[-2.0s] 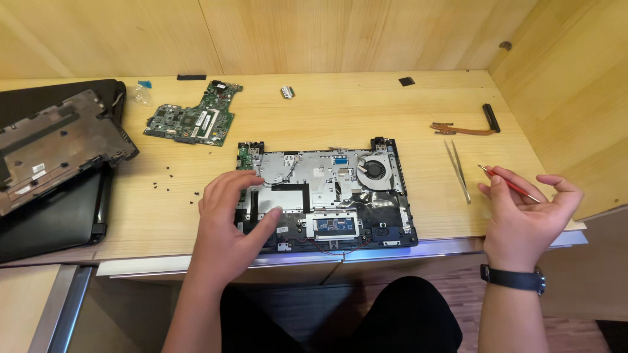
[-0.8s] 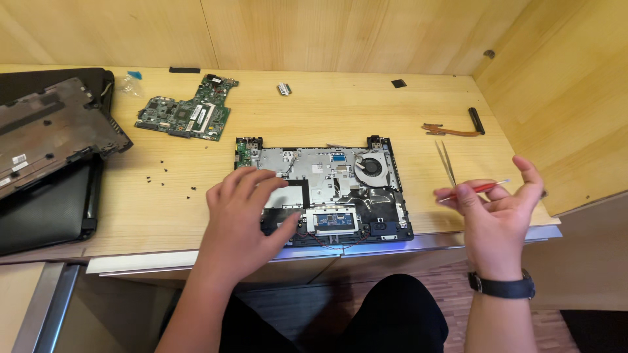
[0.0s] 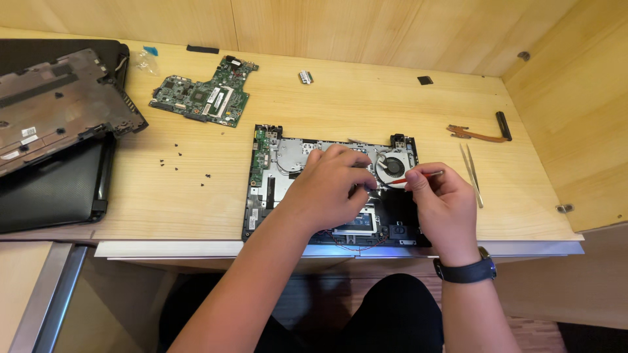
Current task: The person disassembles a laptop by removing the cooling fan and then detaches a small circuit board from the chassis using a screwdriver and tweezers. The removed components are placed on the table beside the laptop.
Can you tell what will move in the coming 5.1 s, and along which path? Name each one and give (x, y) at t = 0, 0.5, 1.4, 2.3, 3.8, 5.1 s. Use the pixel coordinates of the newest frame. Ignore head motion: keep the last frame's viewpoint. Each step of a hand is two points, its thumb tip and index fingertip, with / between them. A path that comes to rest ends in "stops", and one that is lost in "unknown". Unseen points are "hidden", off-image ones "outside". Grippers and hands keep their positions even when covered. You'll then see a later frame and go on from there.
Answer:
red screwdriver: (410, 178) (407, 173) (399, 153) (412, 162) (399, 170) (395, 177)
right hand: (410, 168)/(410, 174) (399, 165)/(404, 173) (394, 169)/(397, 151) (417, 166)/(406, 164) (396, 165)/(389, 146) (392, 162)/(392, 153)

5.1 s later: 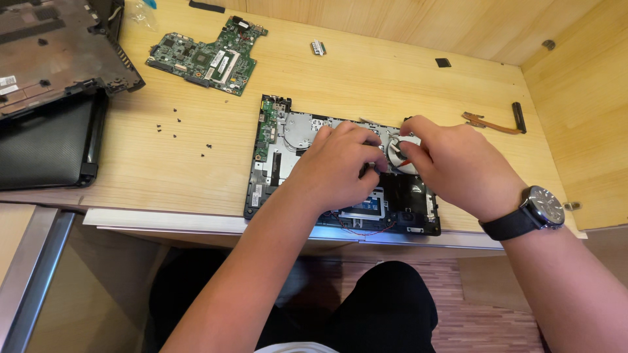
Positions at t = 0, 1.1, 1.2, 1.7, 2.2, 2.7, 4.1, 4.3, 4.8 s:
open laptop chassis: (343, 170) (343, 170) (343, 170) (343, 170) (343, 170) (343, 170) (343, 170) (349, 170) (365, 175)
red screwdriver: (409, 161) (416, 155) (422, 154) (425, 157) (470, 169) (469, 166) (468, 161) (468, 166) (475, 240)
left hand: (372, 171)/(383, 175) (373, 172)/(384, 175) (372, 172)/(382, 176) (386, 174)/(396, 163) (388, 172)/(388, 167) (368, 182)/(386, 175) (260, 145)/(235, 114) (385, 222)/(354, 166) (448, 289)/(421, 200)
right hand: (408, 145)/(409, 135) (412, 164)/(395, 134) (398, 160)/(400, 133) (427, 156)/(411, 139) (461, 166)/(474, 145) (467, 161)/(482, 147) (471, 156)/(483, 144) (469, 163)/(475, 150) (475, 237)/(487, 221)

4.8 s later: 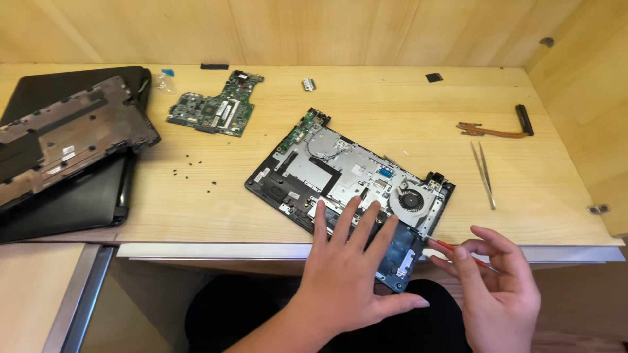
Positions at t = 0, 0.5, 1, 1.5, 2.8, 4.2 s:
red screwdriver: (461, 253) (487, 249) (448, 225) (430, 221) (426, 221) (425, 224)
left hand: (424, 304)/(394, 217) (391, 287)/(393, 229) (385, 277)/(392, 230) (384, 275)/(391, 231) (382, 270)/(391, 231) (379, 269)/(389, 231)
right hand: (460, 250)/(473, 232) (481, 247)/(484, 245) (451, 225)/(444, 223) (433, 222)/(425, 221) (422, 220)/(425, 203) (427, 218)/(422, 203)

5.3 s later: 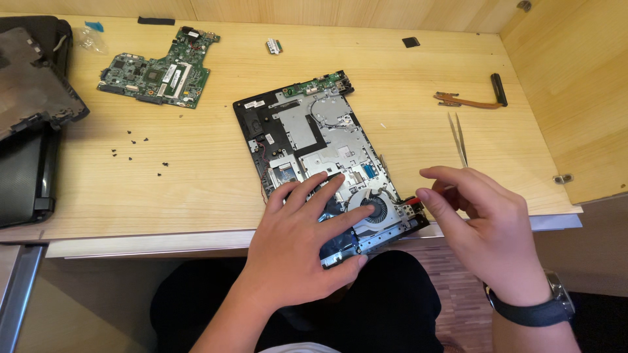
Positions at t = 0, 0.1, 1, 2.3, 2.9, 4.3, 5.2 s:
metal tweezers: (459, 144) (459, 144) (459, 144) (438, 242) (443, 237) (388, 220) (252, 131)
left hand: (362, 258)/(373, 210) (363, 259)/(372, 202) (359, 252)/(366, 216) (361, 251)/(368, 215) (361, 251)/(370, 215) (363, 255)/(370, 216) (364, 255)/(361, 225)
right hand: (421, 195)/(423, 178) (430, 193)/(432, 175) (445, 161)/(478, 152) (430, 248)/(434, 239) (435, 246)/(437, 237) (394, 228)/(392, 217) (252, 135)/(253, 134)

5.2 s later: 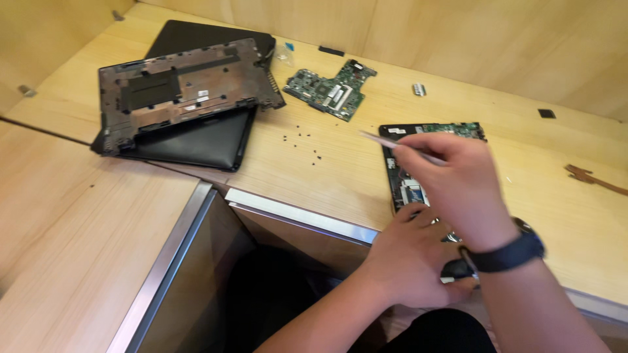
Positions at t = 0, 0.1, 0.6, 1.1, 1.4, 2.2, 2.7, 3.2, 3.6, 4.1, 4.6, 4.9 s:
open laptop chassis: (439, 194) (439, 194) (439, 194) (439, 194) (439, 194) (439, 194) (442, 200) (446, 200) (450, 201) (473, 200) (462, 203) (463, 190)
red screwdriver: hidden hidden hidden hidden hidden hidden hidden hidden hidden (625, 243) outside outside
metal tweezers: (402, 149) (466, 149) (564, 215) (558, 212) (555, 209) (557, 212) (555, 214) (560, 221) (580, 213) stops
silver cooling fan: (482, 245) (482, 245) (482, 245) (480, 240) (487, 235) (364, 94) stops
left hand: (473, 280)/(467, 255) (464, 276)/(475, 243) (483, 273)/(487, 227) (474, 265)/(476, 219) (486, 263)/(483, 219) (414, 188)/(420, 130) (420, 267)/(412, 184) (420, 242)/(398, 190) (417, 245)/(392, 201) (476, 281)/(440, 238) (418, 266)/(399, 213) (444, 265)/(414, 220)
right hand: (398, 152)/(395, 152) (472, 156)/(471, 152) (564, 226)/(574, 220) (558, 225)/(566, 219) (564, 226)/(569, 220) (570, 226)/(572, 223) (578, 227)/(590, 219) (599, 238)/(597, 222) (622, 255)/(618, 227) outside/(627, 237) outside outside

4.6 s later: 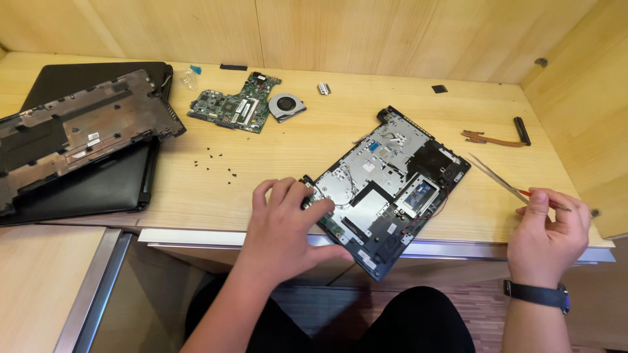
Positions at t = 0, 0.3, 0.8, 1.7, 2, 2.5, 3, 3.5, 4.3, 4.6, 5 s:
open laptop chassis: (383, 191) (381, 179) (366, 159) (357, 149) stops
red screwdriver: (535, 197) (540, 202) (401, 227) (387, 203) (381, 202) (383, 198) (381, 198) (380, 199) (377, 204) (402, 190) (369, 200)
left hand: (353, 260)/(327, 213) (378, 253)/(341, 216) (368, 230)/(346, 214) (355, 216)/(345, 199) (354, 217)/(344, 200) (355, 217)/(343, 199) (354, 217)/(343, 198) (354, 217)/(343, 199) (357, 217)/(349, 215) (339, 211)/(335, 202) (239, 164)/(235, 167)
right hand: (541, 191)/(534, 191) (542, 193)/(553, 200) (414, 222)/(406, 224) (393, 196)/(386, 201) (383, 200)/(385, 186) (376, 200)/(377, 173) (394, 194)/(379, 174) (389, 200)/(381, 176) (390, 199)/(397, 182) (418, 183)/(429, 169) (377, 196)/(385, 193)

